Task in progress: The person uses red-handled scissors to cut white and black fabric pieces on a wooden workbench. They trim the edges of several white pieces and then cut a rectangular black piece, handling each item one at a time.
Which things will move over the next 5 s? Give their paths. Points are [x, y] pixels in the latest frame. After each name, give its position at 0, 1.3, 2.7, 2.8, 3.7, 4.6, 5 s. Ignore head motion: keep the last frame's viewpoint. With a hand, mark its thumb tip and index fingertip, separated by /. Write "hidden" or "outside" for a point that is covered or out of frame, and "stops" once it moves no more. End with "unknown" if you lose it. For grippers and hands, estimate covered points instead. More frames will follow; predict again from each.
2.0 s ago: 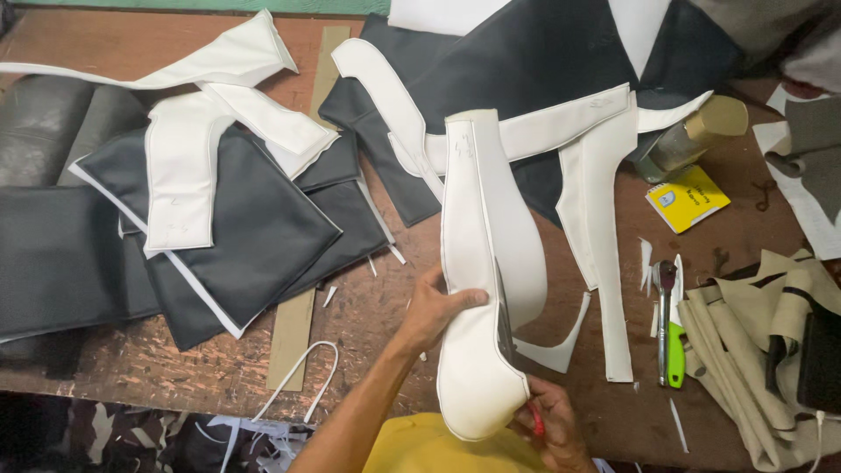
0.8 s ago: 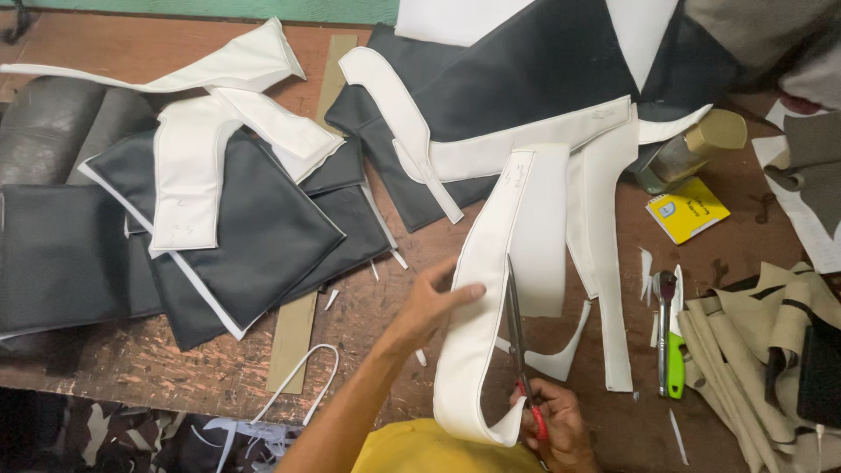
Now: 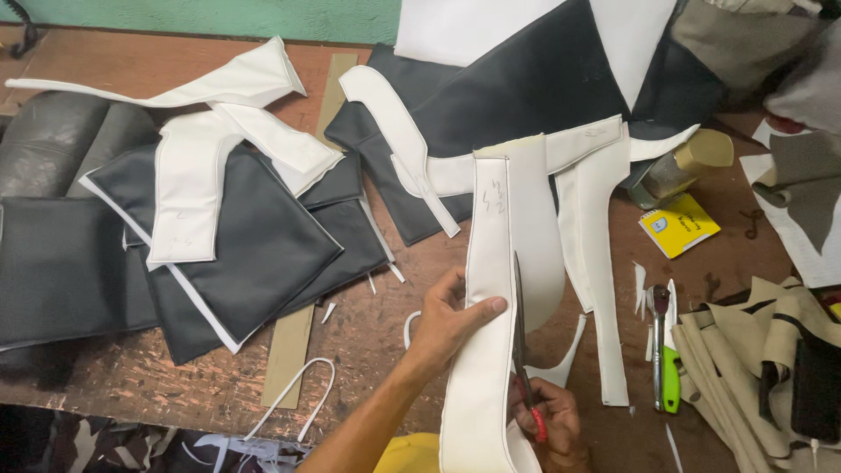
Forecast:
red-handled scissors: [522, 361] [549, 343] [538, 341] [532, 348] [525, 357] [532, 318] [607, 299]
long white stitched fabric piece: [481, 335] [508, 358] [489, 305] [475, 306] [449, 327] [469, 314] [504, 308]
wide tapered white offcut: [536, 243] [570, 276] [545, 269] stops
left hand: [502, 305]/[492, 280] [522, 369]/[512, 348] [520, 266]/[518, 257] [507, 270]/[507, 256] [499, 313]/[497, 298] [509, 280]/[508, 271] [491, 351]/[505, 330]
right hand: [519, 407]/[513, 397] [542, 387]/[533, 368] [534, 400]/[521, 386] [536, 408]/[520, 392] [536, 418]/[522, 402] [509, 362]/[508, 334] [546, 340]/[553, 320]

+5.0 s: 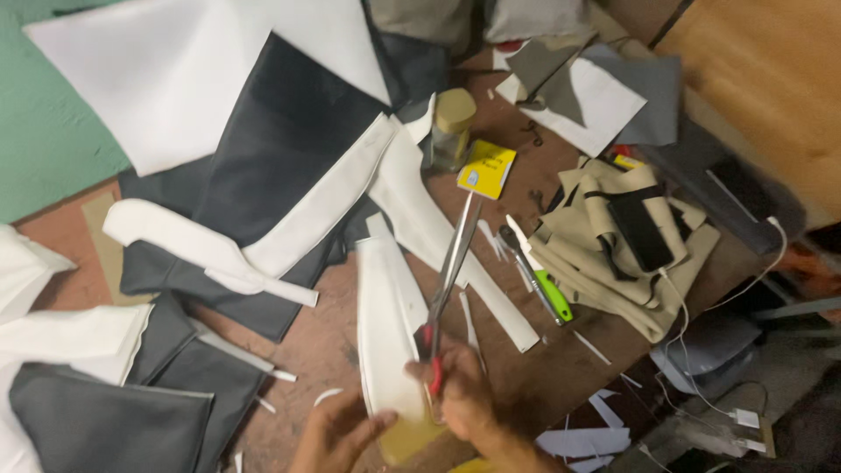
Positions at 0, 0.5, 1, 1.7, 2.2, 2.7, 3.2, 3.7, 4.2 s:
red-handled scissors: [443, 300] [529, 339] [535, 336] [414, 361] [411, 379] [443, 347] [445, 403] [411, 406] [407, 406]
long white stitched fabric piece: [390, 348] [229, 80] [272, 184] stops
rectangular black fabric panel: [217, 388] [217, 388] [217, 388] [217, 388] [217, 388] [185, 435] [251, 431] stops
wide tapered white offcut: [401, 276] [401, 276] [321, 379] hidden hidden hidden hidden hidden hidden
thin curved white offcut: [473, 342] [473, 342] [362, 430] hidden hidden hidden hidden hidden hidden
straight white edge strip: hidden hidden hidden hidden hidden [217, 356] [327, 335] [320, 334] [319, 335]
left hand: [385, 412]/[390, 379] [318, 182]/[281, 150] [372, 457]/[358, 424] outside [401, 417]/[383, 388] [246, 363]/[240, 348] [366, 396]/[359, 370] [370, 399]/[363, 386] [373, 402]/[364, 387]
right hand: [417, 370]/[418, 344] [513, 385]/[512, 379] [527, 383]/[523, 378] [437, 409]/[433, 405] [432, 413]/[423, 400] [448, 388]/[450, 382] [467, 423]/[469, 431] [439, 425]/[443, 435] [433, 426]/[434, 437]

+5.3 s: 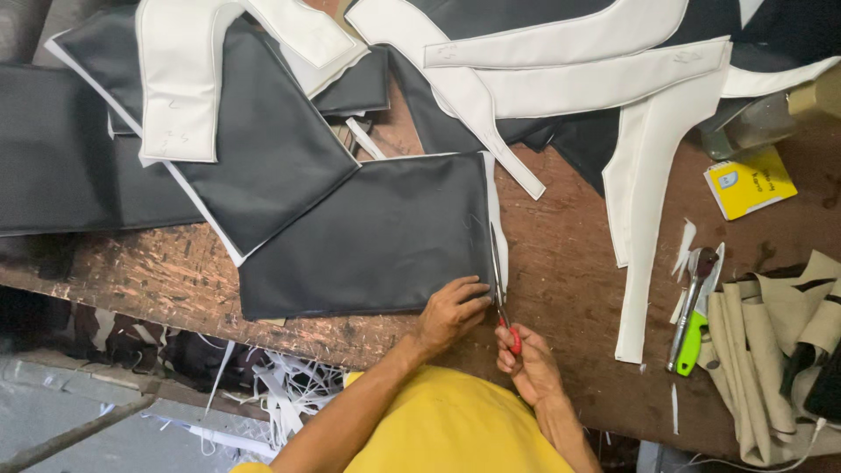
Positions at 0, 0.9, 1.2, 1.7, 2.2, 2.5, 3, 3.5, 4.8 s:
red-handled scissors: [501, 296] [517, 273] [520, 261] [524, 260] [529, 261] [529, 263] [558, 289] [684, 361] [649, 319]
rectangular black fabric panel: [371, 239] [379, 263] [383, 267] [384, 270] [387, 276] [387, 278] [376, 287] [370, 288] [370, 288]
straight white edge strip: [497, 221] [524, 232] [531, 231] [534, 234] [539, 233] [539, 236] [517, 270] [515, 221] [562, 401]
bunch of thin white trimmings: [365, 139] [365, 139] [365, 139] [365, 139] [365, 139] [365, 139] [365, 139] [365, 139] [387, 150]
left hand: [481, 316]/[488, 300] [490, 355]/[497, 340] [489, 367]/[498, 353] [489, 372]/[496, 360] [492, 383]/[498, 369] [489, 385]/[495, 374] [510, 300]/[509, 275] [539, 289]/[545, 258] [421, 165]/[415, 158]
right hand: [505, 332]/[506, 336] [520, 301]/[520, 309] [525, 296]/[524, 304] [528, 292]/[521, 299] [532, 293]/[527, 302] [529, 297]/[532, 304] [553, 318]/[556, 324] [664, 383]/[658, 384] [641, 334]/[640, 323]

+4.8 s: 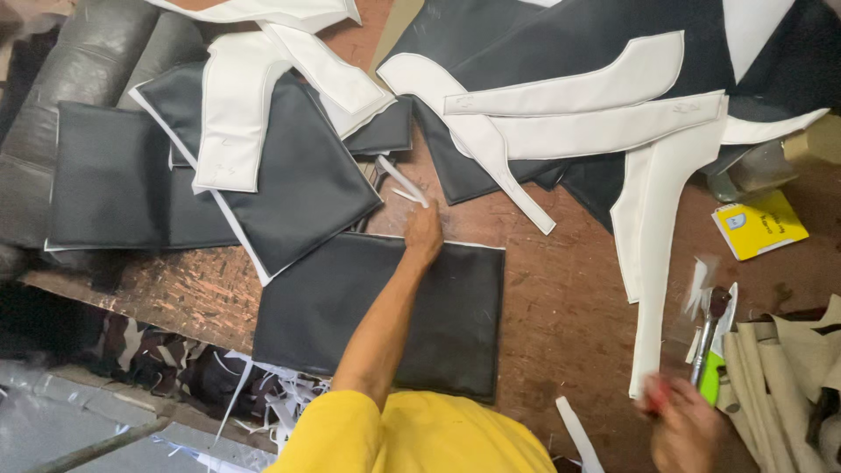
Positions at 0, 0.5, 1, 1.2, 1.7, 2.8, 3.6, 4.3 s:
red-handled scissors: [664, 361] [507, 249] [470, 240] [493, 250] [530, 251] [554, 343] [527, 356] [527, 354]
rectangular black fabric panel: [378, 315] [381, 316] [385, 319] [398, 316] [436, 180] [444, 175] [461, 191] [467, 200]
bunch of thin white trimmings: [406, 184] [234, 387] hidden hidden hidden hidden hidden hidden
long thin white edge strip: hidden hidden hidden hidden hidden [493, 256] [522, 268] [527, 268]
left hand: [440, 203]/[434, 197] [210, 386]/[190, 373] [298, 317]/[249, 299] [304, 335]/[279, 311] [403, 155]/[397, 107] [471, 314]/[495, 289] [503, 319]/[516, 305] [510, 324]/[520, 311]
right hand: [655, 375]/[654, 365] [491, 286]/[514, 279] [482, 268]/[492, 248] [502, 281]/[513, 261] [513, 276]/[524, 272] [538, 390]/[537, 382] [542, 389]/[528, 400] [541, 385]/[526, 393]

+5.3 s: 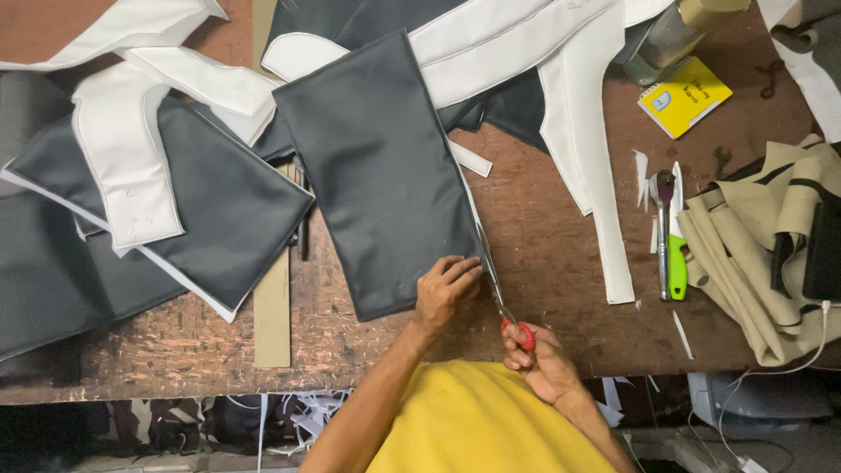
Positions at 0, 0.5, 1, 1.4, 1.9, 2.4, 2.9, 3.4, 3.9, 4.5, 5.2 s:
red-handled scissors: [498, 297] [502, 292] [496, 287] [501, 279] [511, 263] [516, 240] [525, 211] [535, 186] [555, 161] [562, 163] [539, 267]
rectangular black fabric panel: [378, 177] [393, 198] [393, 201] [408, 214] [431, 227] [442, 231] [458, 232] [464, 239] [477, 242] [480, 216] [397, 196]
long thin white edge strip: [473, 217] [480, 222] [475, 220] [488, 255] [502, 306] [510, 308] [513, 309] [518, 296] [530, 287] [523, 301] [532, 247]
left hand: [476, 286]/[479, 267] [485, 317]/[492, 298] [481, 303]/[485, 275] [486, 323]/[494, 300] [491, 353]/[499, 332] [494, 371]/[504, 351] [494, 375]/[503, 358] [496, 377]/[499, 365] [509, 371]/[501, 367] [441, 319]/[449, 303] [328, 295]/[337, 286]
right hand: [516, 326]/[512, 336] [516, 325]/[517, 331] [506, 324]/[508, 330] [510, 315]/[510, 322] [517, 295]/[522, 305] [520, 268]/[522, 275] [525, 239]/[526, 249] [535, 215]/[536, 228] [553, 191]/[552, 201] [556, 198]/[556, 202] [537, 300]/[548, 282]

